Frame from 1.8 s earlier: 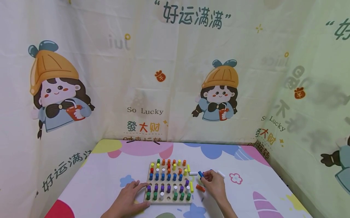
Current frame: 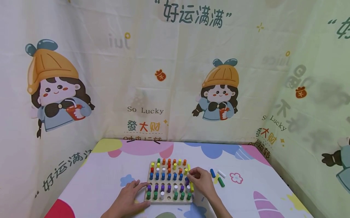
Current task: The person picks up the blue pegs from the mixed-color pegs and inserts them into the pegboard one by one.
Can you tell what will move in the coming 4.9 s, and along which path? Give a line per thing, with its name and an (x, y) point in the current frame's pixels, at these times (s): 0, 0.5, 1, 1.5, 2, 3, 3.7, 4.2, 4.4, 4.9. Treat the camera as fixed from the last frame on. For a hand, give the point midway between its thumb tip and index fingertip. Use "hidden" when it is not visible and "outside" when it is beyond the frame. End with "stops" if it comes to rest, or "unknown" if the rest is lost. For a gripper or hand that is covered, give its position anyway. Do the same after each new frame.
right hand: (188, 177) (187, 176) (189, 177) (197, 179) (204, 180) (214, 177) stops

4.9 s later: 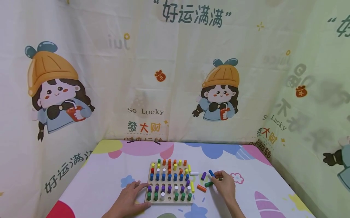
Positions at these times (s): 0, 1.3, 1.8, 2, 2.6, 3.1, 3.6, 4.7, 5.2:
blue peg: (212, 174) (196, 173) (191, 174) (188, 174) (181, 176) (175, 177) (169, 179) (156, 181) (153, 183)
right hand: (214, 179) (198, 179) (192, 179) (190, 179) (183, 181) (176, 182) (170, 184) (157, 185) (154, 184)

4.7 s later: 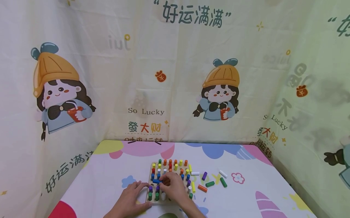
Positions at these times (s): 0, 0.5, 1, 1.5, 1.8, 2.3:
right hand: (158, 185) (155, 184) (152, 183) (150, 181) (151, 181) (160, 185)

